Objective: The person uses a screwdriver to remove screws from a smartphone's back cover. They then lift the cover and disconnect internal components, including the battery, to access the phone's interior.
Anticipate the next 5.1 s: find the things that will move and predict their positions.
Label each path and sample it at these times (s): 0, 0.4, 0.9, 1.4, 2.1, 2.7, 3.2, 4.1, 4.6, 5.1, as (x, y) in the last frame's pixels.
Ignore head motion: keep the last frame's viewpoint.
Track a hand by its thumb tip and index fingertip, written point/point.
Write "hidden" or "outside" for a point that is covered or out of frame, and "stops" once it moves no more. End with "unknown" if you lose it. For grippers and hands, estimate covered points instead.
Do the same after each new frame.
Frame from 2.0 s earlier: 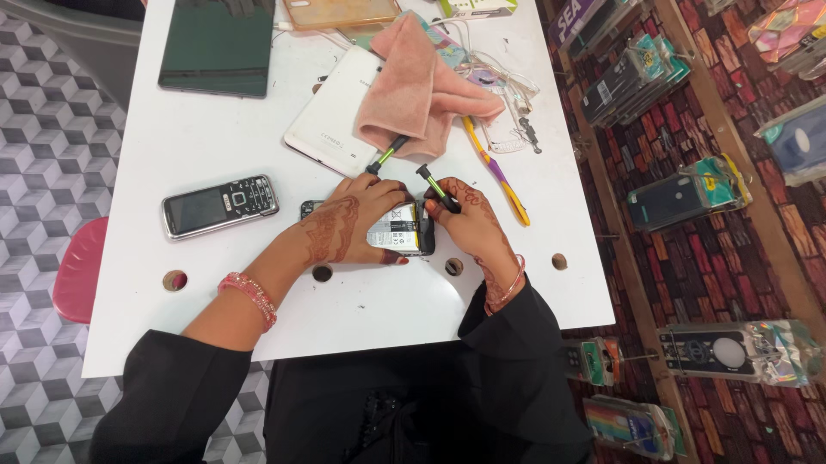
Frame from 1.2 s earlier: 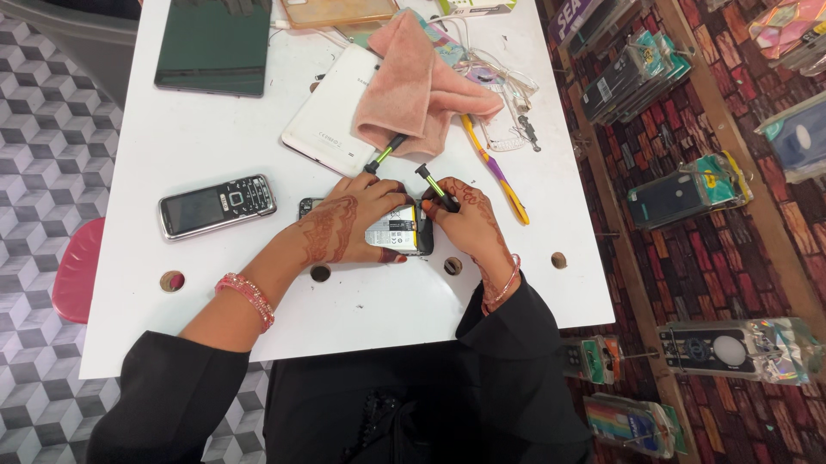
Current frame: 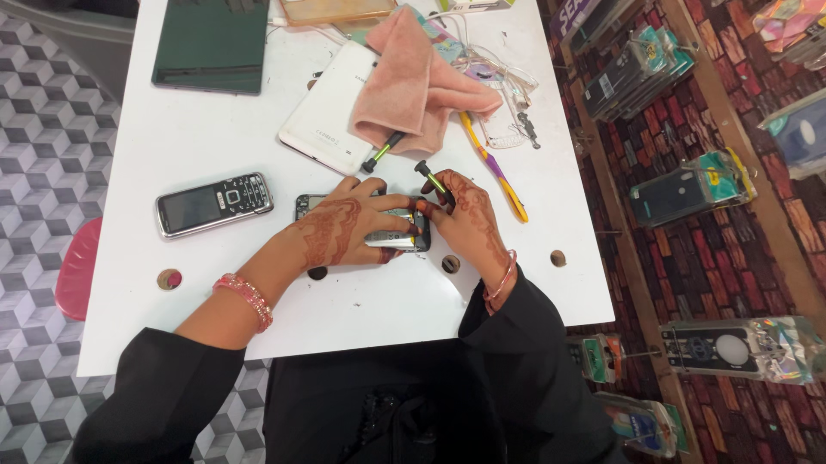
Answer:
green and black screwdriver: (436, 184) (552, 190) (519, 173) (527, 153) (509, 158) stops
right hand: (420, 205)/(429, 191) (577, 169)/(534, 174) (494, 170)/(499, 162) (503, 162)/(569, 126) (489, 166)/(539, 136) (487, 166)/(540, 139) (487, 167)/(537, 138) (490, 167)/(537, 142) (489, 166)/(531, 150) (496, 161)/(537, 145)

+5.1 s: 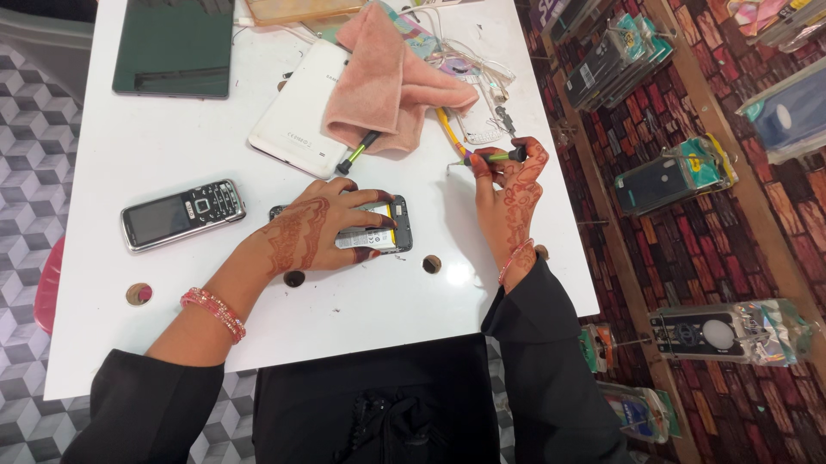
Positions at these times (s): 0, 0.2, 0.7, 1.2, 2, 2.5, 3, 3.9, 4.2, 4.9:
green and black screwdriver: (492, 157) (492, 160) (495, 164) (485, 171) (471, 177) (478, 173) (475, 174) (478, 173) (479, 171) (482, 176)
right hand: (476, 157)/(517, 140) (476, 159)/(518, 140) (476, 160)/(519, 145) (469, 166)/(511, 146) (455, 178)/(488, 161) (463, 171)/(499, 155) (460, 173)/(495, 157) (463, 170)/(498, 156) (463, 169)/(498, 156) (465, 175)/(504, 162)

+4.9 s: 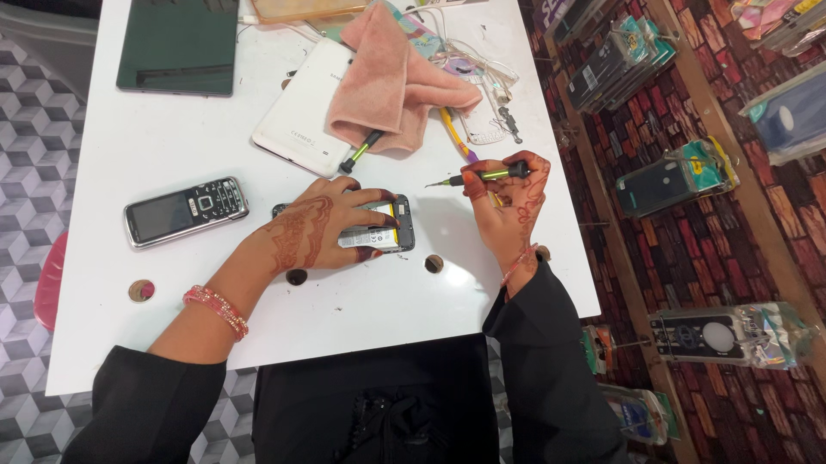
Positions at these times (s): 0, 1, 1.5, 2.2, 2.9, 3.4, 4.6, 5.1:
green and black screwdriver: (485, 177) (464, 192) (453, 199) (449, 202) (455, 198) stops
opened smartphone with exposed battery: (343, 226) (334, 210) stops
left hand: (369, 258)/(388, 230) (370, 238)/(394, 219) stops
right hand: (468, 175)/(507, 162) (446, 198)/(480, 173) (436, 208)/(465, 176) (431, 215)/(448, 189) (439, 208)/(467, 176) (442, 200)/(476, 174) stops

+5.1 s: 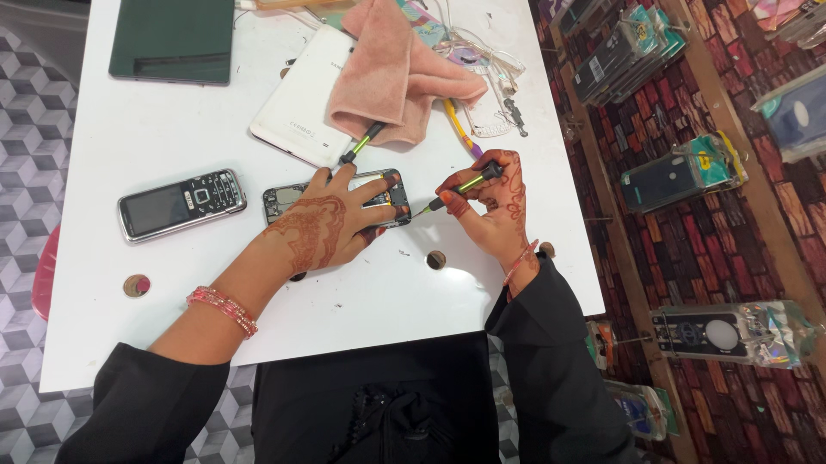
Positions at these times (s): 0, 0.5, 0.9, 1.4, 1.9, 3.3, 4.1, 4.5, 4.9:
green and black screwdriver: (462, 188) (460, 188) (454, 190) (436, 198) (433, 200) stops
left hand: (373, 235)/(397, 218) (373, 236)/(397, 218) (372, 235)/(398, 218) (366, 237)/(394, 220) (370, 236)/(395, 220) (368, 239)/(388, 202) (362, 238)/(389, 211) (366, 233)/(395, 222) (372, 234)/(395, 222)
right hand: (446, 197)/(478, 169) (444, 197)/(476, 169) (432, 204)/(470, 156) (424, 212)/(445, 173) (422, 216)/(441, 178) (426, 209)/(437, 181) (425, 208)/(441, 180) (420, 211)/(443, 178) (422, 212)/(441, 185)

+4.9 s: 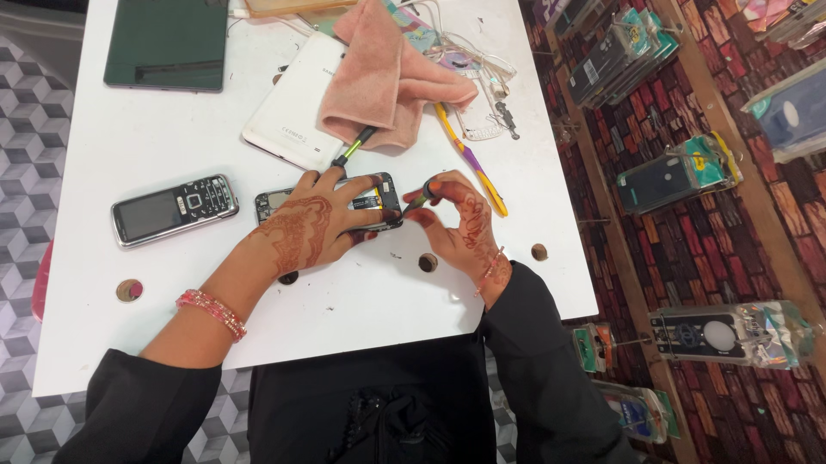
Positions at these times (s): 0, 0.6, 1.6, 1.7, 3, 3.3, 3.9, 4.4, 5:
left hand: (365, 237)/(389, 224) (365, 235)/(389, 224) (361, 237)/(386, 222) (364, 238)/(386, 221) (367, 237)/(390, 228) (363, 237)/(389, 223) (377, 236)/(386, 198) stops
right hand: (415, 214)/(432, 186) (421, 207)/(422, 186) (422, 208)/(431, 186) (424, 211)/(430, 187) (416, 215)/(433, 183) (399, 223)/(431, 183) (408, 214)/(436, 181) (414, 212)/(430, 177) (418, 212)/(430, 182)

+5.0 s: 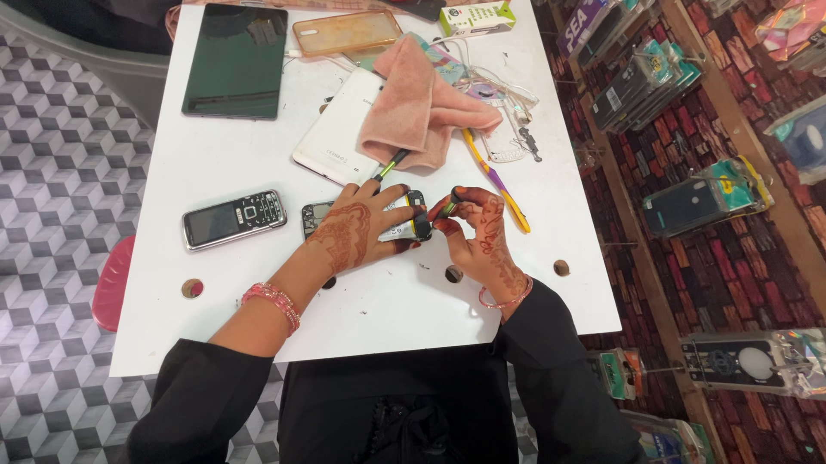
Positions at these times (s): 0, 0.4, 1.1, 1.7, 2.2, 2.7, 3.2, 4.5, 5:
green and black screwdriver: (448, 209) (444, 213) (456, 221) (471, 200) (504, 185) (482, 189) (473, 188) (434, 200) (438, 201)
opened smartphone with exposed battery: (366, 222) (367, 222) (372, 233) stops
left hand: (407, 248)/(417, 212) (409, 249)/(418, 214) (417, 269)/(419, 227) (412, 269)/(421, 220) (390, 269)/(395, 218) (390, 267)/(394, 217) (391, 269)/(394, 217) (407, 272)/(419, 221) (395, 258)/(418, 222)
right hand: (446, 222)/(458, 194) (434, 227)/(457, 202) (435, 221)/(471, 206) (457, 193)/(496, 166) (496, 179)/(497, 172) (471, 191)/(479, 183) (472, 191)/(477, 186) (445, 210)/(429, 196) (449, 210)/(433, 198)

